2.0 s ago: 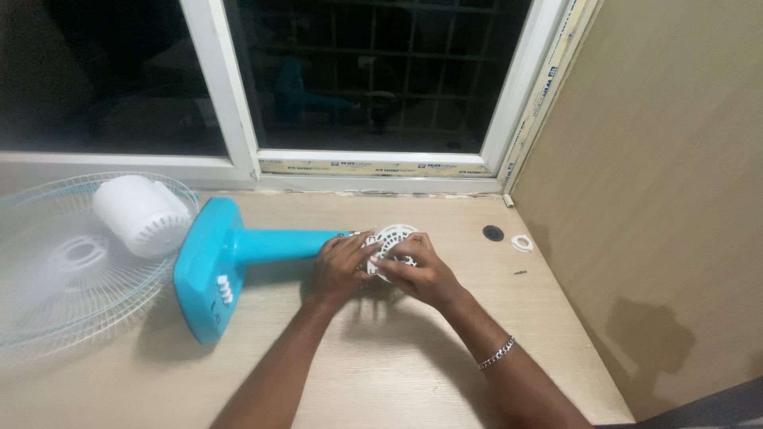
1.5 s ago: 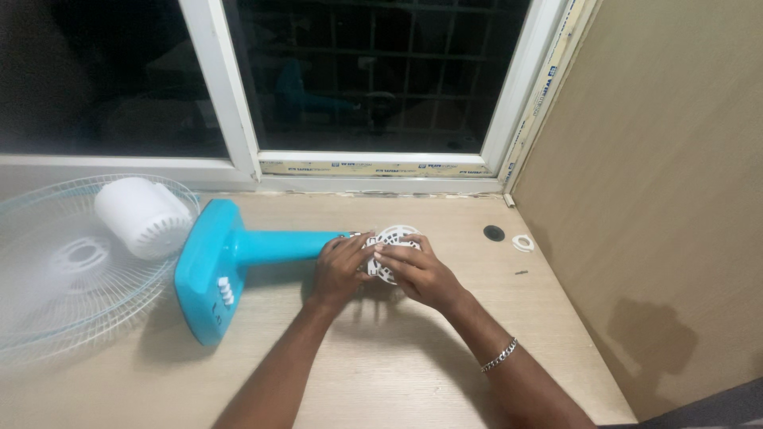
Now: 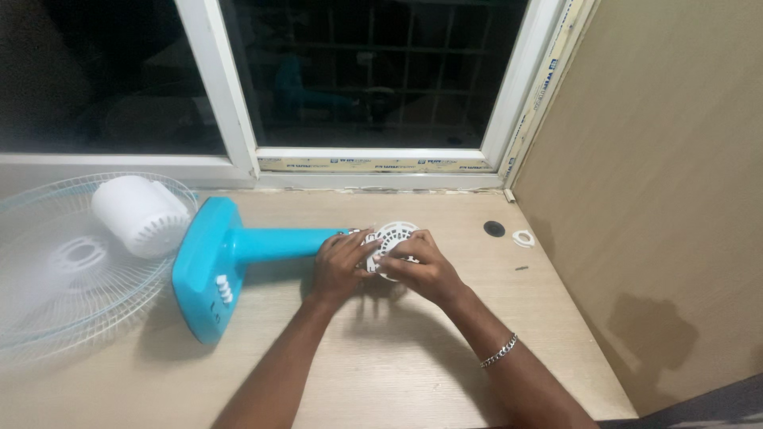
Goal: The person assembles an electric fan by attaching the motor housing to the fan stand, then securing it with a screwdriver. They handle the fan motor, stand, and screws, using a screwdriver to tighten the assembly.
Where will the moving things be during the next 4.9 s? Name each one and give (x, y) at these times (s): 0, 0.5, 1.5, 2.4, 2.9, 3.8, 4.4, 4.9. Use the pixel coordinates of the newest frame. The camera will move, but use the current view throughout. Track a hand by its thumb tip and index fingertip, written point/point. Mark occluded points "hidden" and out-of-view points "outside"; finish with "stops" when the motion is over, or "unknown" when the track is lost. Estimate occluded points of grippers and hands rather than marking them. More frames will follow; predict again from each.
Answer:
turquoise fan stand with motor: (280, 243) (280, 244) (280, 246) (279, 244) (283, 238) (290, 233) stops
stubby green and black screwdriver: (405, 254) hidden hidden (402, 259) (476, 224) (492, 269) (491, 262) (484, 264)
right hand: (382, 272)/(377, 265) (386, 265)/(377, 258) (384, 267)/(378, 258) (385, 273)/(392, 261) (467, 228)/(470, 217) (483, 270)/(480, 264) (484, 261)/(482, 253) (465, 259)/(474, 264)

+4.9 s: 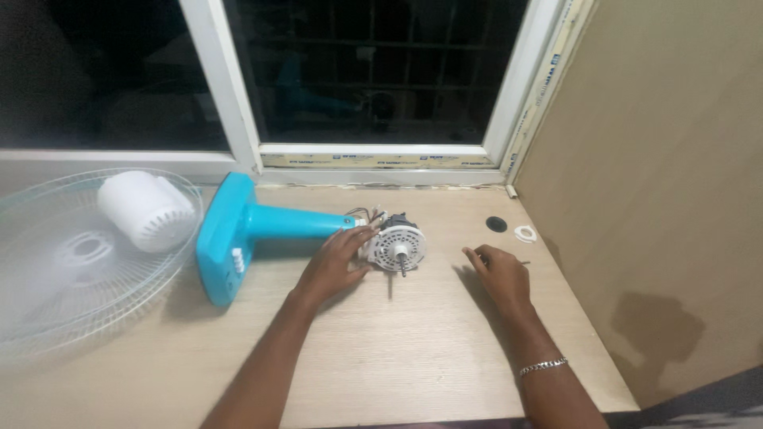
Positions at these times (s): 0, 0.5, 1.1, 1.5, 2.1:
turquoise fan stand with motor: (287, 222) (272, 216) stops
stubby green and black screwdriver: (484, 257) (458, 261) (375, 203) (284, 201) (271, 190)
white plastic motor cover: (147, 210) (147, 210) (135, 205) (182, 198) (162, 177)
left hand: (374, 271)/(375, 230) (323, 277)/(322, 250) (143, 197)/(104, 187) (187, 192)/(136, 197) (192, 198)/(102, 178)
right hand: (465, 252)/(474, 258) (439, 256)/(447, 259) (353, 201)/(360, 202) (263, 213)/(273, 208) (248, 202)/(260, 204)

